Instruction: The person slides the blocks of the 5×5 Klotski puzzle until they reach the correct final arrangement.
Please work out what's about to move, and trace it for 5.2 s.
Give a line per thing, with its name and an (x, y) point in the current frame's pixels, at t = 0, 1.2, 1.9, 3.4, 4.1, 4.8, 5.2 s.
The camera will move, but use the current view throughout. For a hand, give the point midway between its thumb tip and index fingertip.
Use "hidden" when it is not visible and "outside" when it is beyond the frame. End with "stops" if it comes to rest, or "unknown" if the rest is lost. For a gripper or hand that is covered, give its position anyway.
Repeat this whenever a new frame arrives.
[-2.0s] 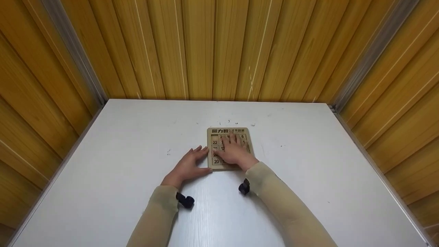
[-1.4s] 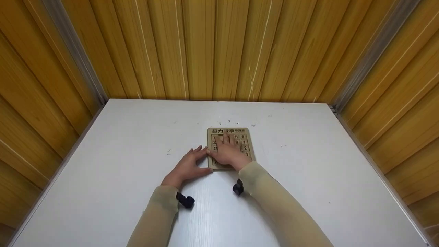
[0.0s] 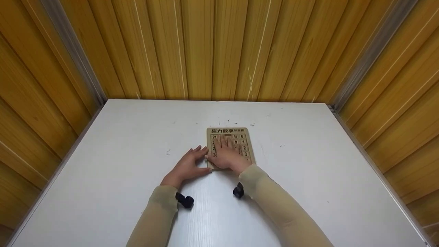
right hand: (214, 148) (224, 146) (222, 147) (227, 146) unknown

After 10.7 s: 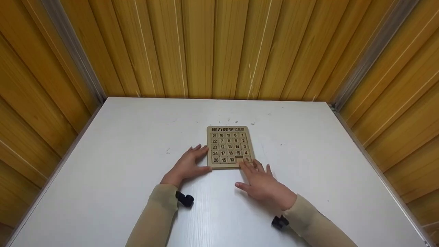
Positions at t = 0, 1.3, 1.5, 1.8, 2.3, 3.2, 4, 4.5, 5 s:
right hand: (241, 174) (230, 175) (234, 175) (232, 175) (219, 176) (227, 175) (215, 177) (222, 175) (219, 166)

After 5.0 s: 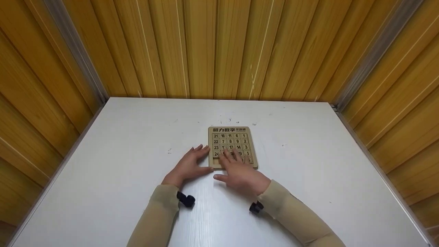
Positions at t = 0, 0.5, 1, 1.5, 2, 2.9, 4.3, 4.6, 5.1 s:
right hand: (220, 167) (219, 167) (220, 170) (218, 156) (218, 160) (219, 151) (218, 145) unknown

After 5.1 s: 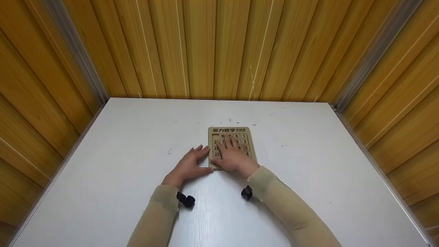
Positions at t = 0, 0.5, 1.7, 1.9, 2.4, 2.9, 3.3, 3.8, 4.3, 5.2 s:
right hand: (218, 151) (222, 145) (222, 144) (225, 144) (219, 146) unknown

